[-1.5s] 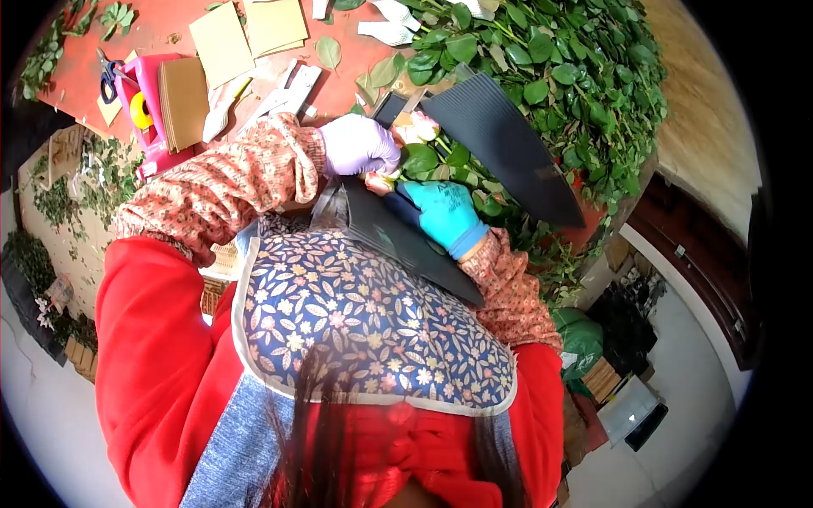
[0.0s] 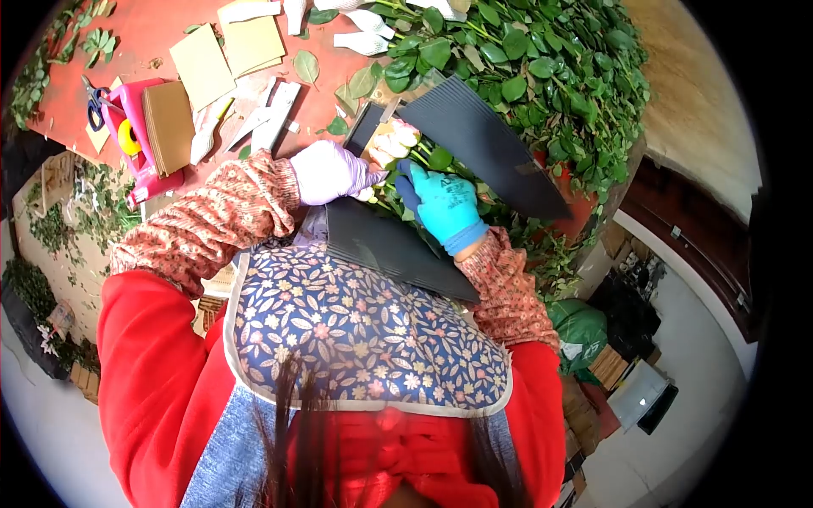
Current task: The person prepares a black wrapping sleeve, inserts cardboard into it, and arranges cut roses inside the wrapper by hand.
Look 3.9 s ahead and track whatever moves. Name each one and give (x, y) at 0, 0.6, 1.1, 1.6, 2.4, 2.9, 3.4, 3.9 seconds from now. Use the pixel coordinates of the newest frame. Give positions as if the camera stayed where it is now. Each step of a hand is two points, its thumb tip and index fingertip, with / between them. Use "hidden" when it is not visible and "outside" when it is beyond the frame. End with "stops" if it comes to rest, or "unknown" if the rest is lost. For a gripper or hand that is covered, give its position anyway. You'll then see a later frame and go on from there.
left hand: (359, 178)/(370, 169) (368, 180)/(379, 170) (358, 182)/(384, 174) (385, 178)/(402, 152) (357, 186)/(392, 166) (356, 182)/(386, 182) (375, 173)/(402, 151) (365, 168)/(402, 142)
right hand: (402, 184)/(409, 172) (414, 166)/(417, 147) (414, 167)/(420, 162) (419, 164)/(418, 141) (425, 162)/(433, 141) (411, 160)/(414, 160) (412, 157)/(416, 159) (455, 183)/(453, 162)

